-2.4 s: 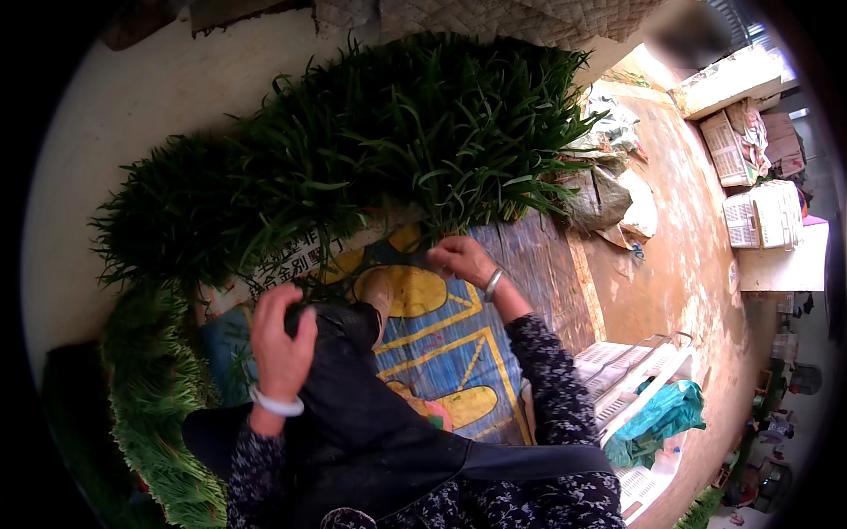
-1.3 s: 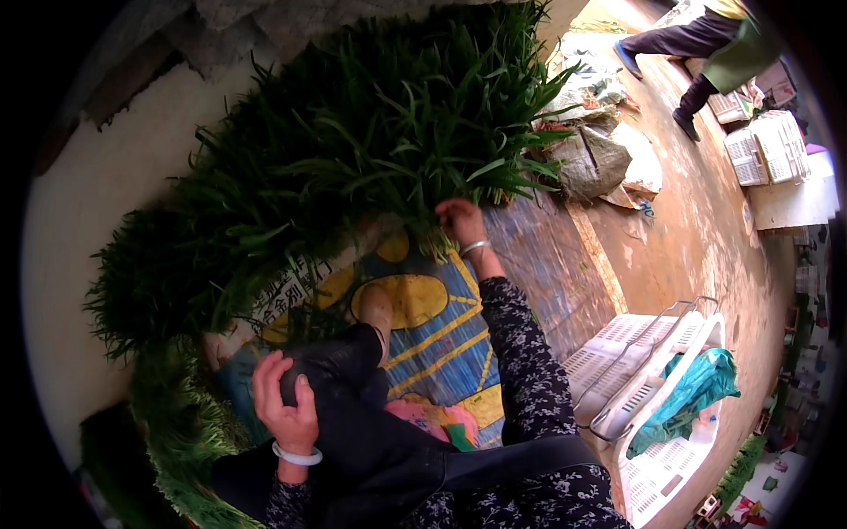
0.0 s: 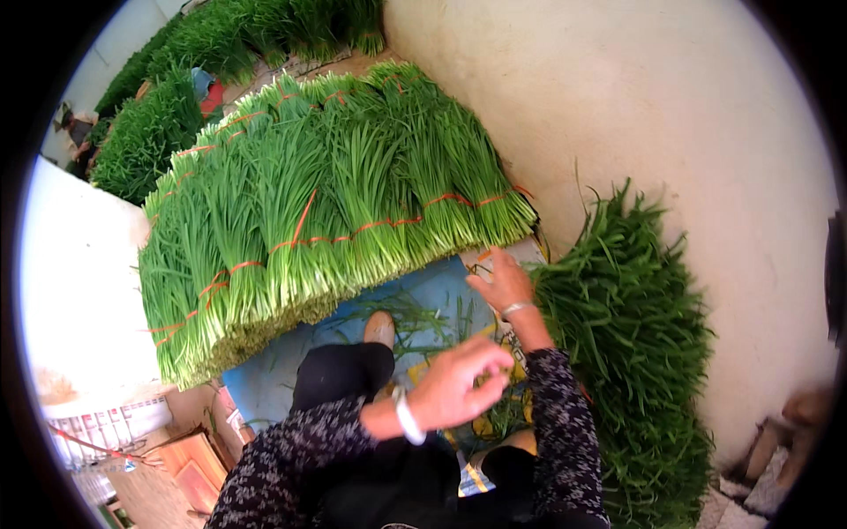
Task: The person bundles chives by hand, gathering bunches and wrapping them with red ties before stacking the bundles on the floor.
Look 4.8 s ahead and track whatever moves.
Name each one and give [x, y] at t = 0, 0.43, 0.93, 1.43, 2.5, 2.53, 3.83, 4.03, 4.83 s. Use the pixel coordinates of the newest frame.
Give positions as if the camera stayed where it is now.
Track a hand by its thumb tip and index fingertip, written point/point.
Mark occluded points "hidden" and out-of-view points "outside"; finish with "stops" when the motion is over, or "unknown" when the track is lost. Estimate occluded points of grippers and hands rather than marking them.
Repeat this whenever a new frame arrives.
chive bundle with red tie: [434, 179] [430, 183] [434, 267] [453, 442] [470, 490] [475, 491] [452, 425] [449, 435] [471, 447]
left hand: [496, 376]/[502, 362] [460, 367]/[468, 340] [384, 333]/[386, 316] [433, 397]/[459, 393] [410, 409]/[478, 388] [411, 407]/[482, 389] [409, 398]/[448, 400] [422, 417]/[459, 416] [430, 425]/[447, 423]
right hand: [468, 280]/[491, 246] [430, 235]/[454, 201] [465, 321]/[469, 300] [455, 502]/[483, 460] outside/[502, 490] outside/[502, 490] outside outside/[475, 528] outside

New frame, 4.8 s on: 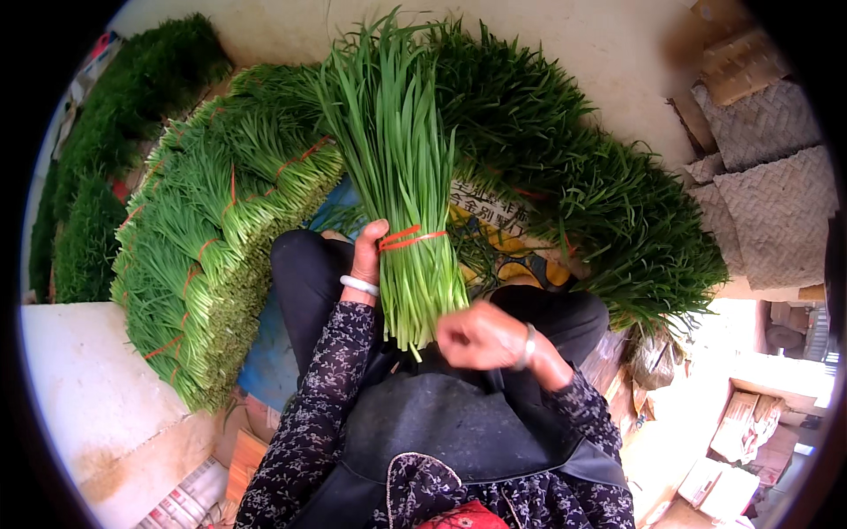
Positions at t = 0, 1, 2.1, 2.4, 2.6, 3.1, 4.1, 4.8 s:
chive bundle with red tie: [401, 198] [396, 197] [375, 182] [380, 190] [364, 183] [369, 185] [364, 192] [333, 193]
left hand: [375, 221]/[393, 224] [372, 215]/[399, 207] [352, 212]/[386, 198] [349, 213]/[382, 200] [333, 210]/[362, 192] [334, 220]/[367, 201] [330, 221]/[388, 199] [370, 177]/[447, 171]
right hand: [449, 340]/[452, 339] [465, 352]/[470, 350] [423, 255]/[426, 245] [430, 339]/[435, 335] [480, 368]/[486, 367] [423, 262]/[431, 269] [422, 305]/[424, 300] [425, 333]/[423, 327]

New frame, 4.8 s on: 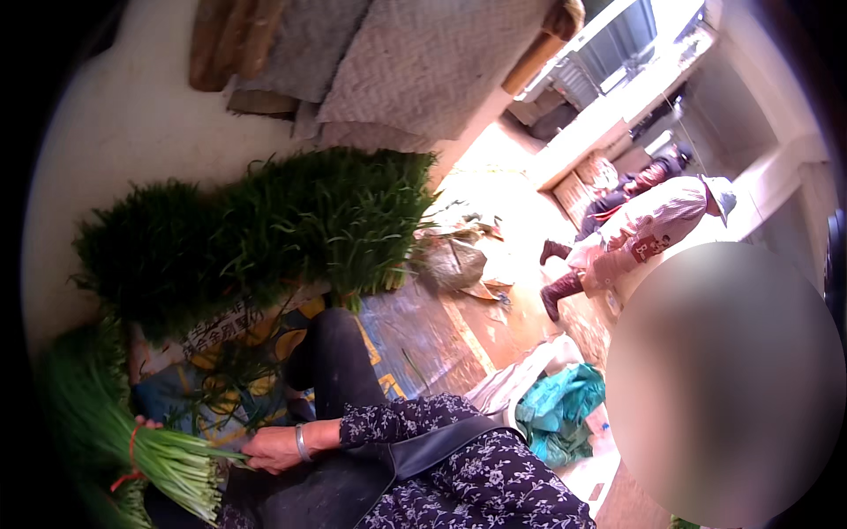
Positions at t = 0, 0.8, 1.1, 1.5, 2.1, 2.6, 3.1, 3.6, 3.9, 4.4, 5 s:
chive bundle with red tie: [126, 447] [117, 432] [119, 429] [135, 419] [132, 424] [157, 412] [164, 414] [155, 423] [157, 419] [142, 402] [143, 414]
left hand: [128, 415]/[154, 359] [139, 399]/[171, 352] [126, 445]/[151, 392] [138, 461]/[146, 404] [133, 453]/[152, 410] [149, 442]/[184, 405] [153, 445]/[193, 404] [157, 444]/[182, 412] [153, 409]/[182, 381] [153, 374]/[184, 347] [133, 401]/[157, 361]
right hand: [261, 468]/[260, 464] [280, 474]/[279, 471] [260, 422]/[254, 410] [245, 429]/[231, 399] [221, 430]/[210, 405] [185, 401]/[171, 392] [213, 359]/[221, 367] [223, 429]/[231, 439] [221, 432]/[216, 428] [207, 416]/[208, 407] [216, 407]/[214, 397]

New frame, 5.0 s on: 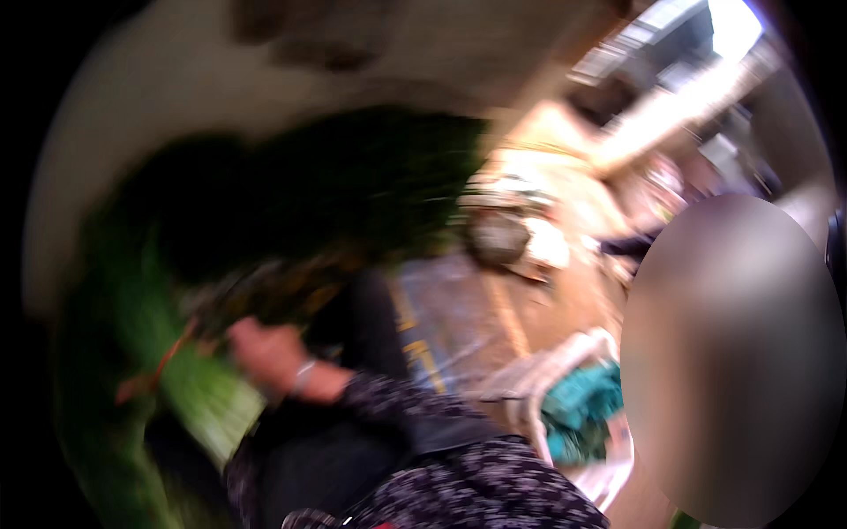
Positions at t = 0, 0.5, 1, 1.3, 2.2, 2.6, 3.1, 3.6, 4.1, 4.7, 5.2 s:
chive bundle with red tie: [165, 346] [141, 349] [153, 336] [159, 351] [142, 386] [152, 377] [182, 415] [183, 413] [189, 418] [198, 408] [201, 413]
left hand: [157, 333]/[189, 295] [129, 386]/[141, 329] [150, 377]/[155, 346] [163, 392]/[184, 348] [168, 399]/[163, 373] [155, 411]/[168, 397] [190, 460]/[178, 442] [201, 450]/[166, 438] [205, 449]/[182, 431] [212, 446]/[187, 426] [219, 471]/[169, 422]
right hand: [243, 347]/[242, 336] [324, 361]/[329, 346] [225, 383]/[205, 323] [240, 393]/[213, 343] [183, 363]/[181, 362] [165, 423]/[165, 428] [166, 423]/[166, 430] [191, 472]/[195, 478] [146, 415]/[150, 424] [186, 458]/[187, 461] [236, 447]/[189, 432]

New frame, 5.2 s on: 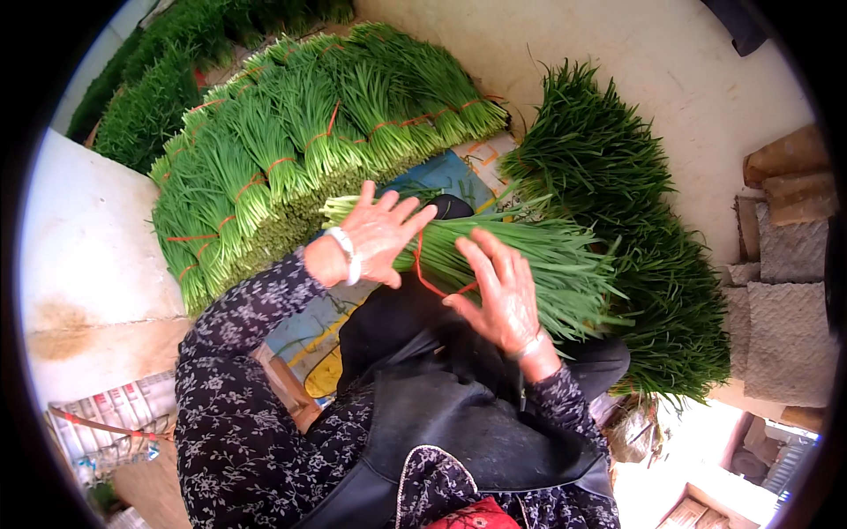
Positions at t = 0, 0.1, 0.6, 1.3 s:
chive bundle with red tie: [470, 251] [470, 252] [452, 256] [494, 188]
left hand: [388, 277]/[423, 205] [363, 263]/[396, 185] [416, 235]/[404, 248] [458, 225]/[480, 194]
right hand: [450, 302]/[455, 248] [461, 290]/[463, 232] [462, 287]/[442, 261] [544, 271]/[575, 232]

